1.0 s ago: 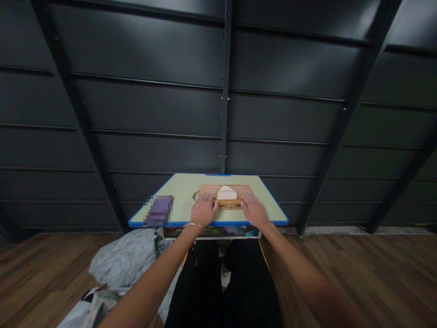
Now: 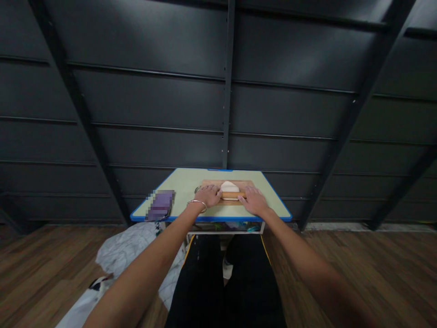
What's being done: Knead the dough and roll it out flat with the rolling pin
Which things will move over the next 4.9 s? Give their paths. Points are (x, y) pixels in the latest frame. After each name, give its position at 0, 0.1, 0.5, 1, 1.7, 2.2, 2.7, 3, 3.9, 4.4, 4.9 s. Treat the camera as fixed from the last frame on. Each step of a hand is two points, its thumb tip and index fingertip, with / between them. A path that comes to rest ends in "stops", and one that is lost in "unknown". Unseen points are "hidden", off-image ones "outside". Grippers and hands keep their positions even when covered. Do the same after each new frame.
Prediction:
left hand: (221, 191)/(218, 192) (221, 192)/(220, 191) (219, 189)/(214, 190) (218, 190)/(215, 190) (216, 189)/(214, 191) (217, 190)/(214, 193) (216, 188)/(213, 192) (217, 188)/(213, 190) (216, 184)/(212, 189) (216, 182)/(212, 187) (217, 179)/(212, 186)

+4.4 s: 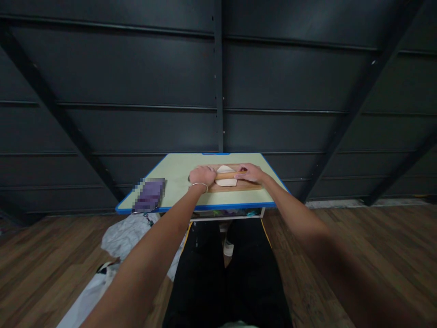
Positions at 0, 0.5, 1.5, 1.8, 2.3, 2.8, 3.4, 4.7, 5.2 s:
right hand: (234, 177)/(239, 176) (233, 175)/(240, 176) (232, 175)/(234, 171) (233, 175)/(234, 173) (232, 174)/(236, 174) (233, 172)/(238, 171) (233, 168)/(238, 172) stops

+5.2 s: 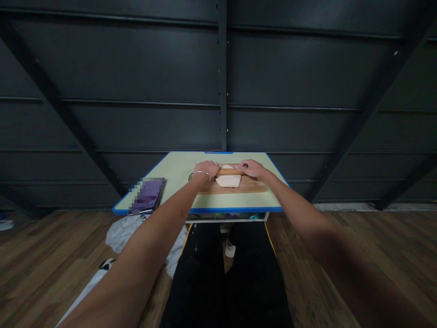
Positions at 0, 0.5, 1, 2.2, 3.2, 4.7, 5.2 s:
left hand: (219, 164)/(214, 169) (218, 163)/(213, 169) (217, 164)/(213, 167) (215, 160)/(213, 162) (217, 152)/(215, 154) (217, 158)/(217, 156) (217, 162)/(216, 160)
right hand: (235, 167)/(242, 172) (237, 161)/(240, 167) (239, 163)/(241, 168) (233, 162)/(234, 163) (231, 152)/(237, 159) (233, 162)/(235, 165) (233, 162)/(235, 163)

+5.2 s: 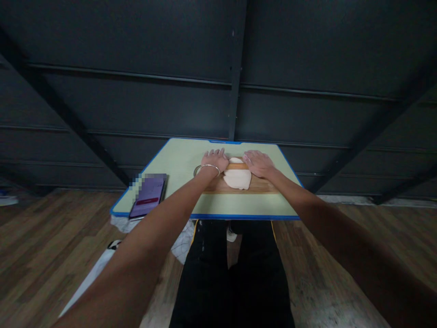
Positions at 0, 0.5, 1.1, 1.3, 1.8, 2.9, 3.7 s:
wooden rolling pin: (236, 167) (237, 169) (238, 174) (239, 175) (239, 179) (237, 183) (236, 182)
left hand: (224, 155)/(222, 151) (225, 160)/(221, 161) (227, 169)/(221, 170) (227, 173)/(223, 172) (226, 178)/(224, 171) (225, 190)/(224, 175) (227, 195)/(223, 176)
right hand: (243, 157)/(243, 156) (245, 164)/(244, 159) (244, 179)/(247, 164) (240, 188)/(248, 168) (240, 201)/(250, 173) (242, 204)/(250, 178) (239, 200)/(249, 175)

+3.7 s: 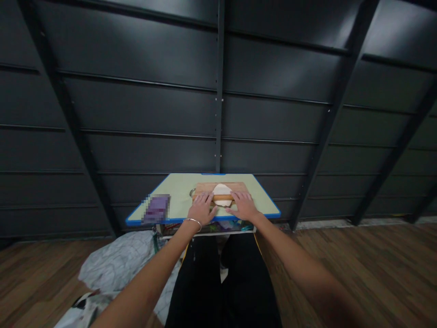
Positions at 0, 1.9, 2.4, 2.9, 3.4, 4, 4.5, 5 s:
wooden rolling pin: (223, 197) (211, 190) (229, 167) (220, 176) (241, 173) (241, 175) (235, 177) (234, 179)
white dough: (223, 193) (222, 193) (233, 186) (222, 199) (225, 201) (222, 198) (224, 195) (220, 193)
left hand: (216, 207)/(212, 193) (218, 193)/(217, 192) (229, 176)/(225, 176) (210, 185)/(208, 186) (230, 197)/(229, 194) (229, 181)/(224, 185) (227, 191)/(227, 189) unknown
right hand: (225, 210)/(232, 192) (229, 191)/(224, 188) (236, 170)/(234, 167) (233, 177)/(235, 173) (248, 182)/(253, 181) (247, 183)/(252, 184) (239, 184)/(247, 187) (238, 186)/(246, 188)

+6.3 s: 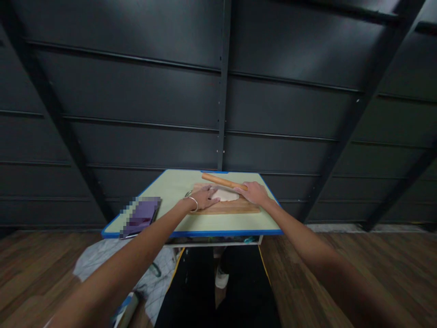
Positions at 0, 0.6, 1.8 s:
left hand: (220, 200)/(219, 191) (207, 185)/(202, 190) (215, 180)/(217, 179)
right hand: (234, 189)/(242, 190) (232, 190)/(237, 188) (235, 182)/(236, 182)

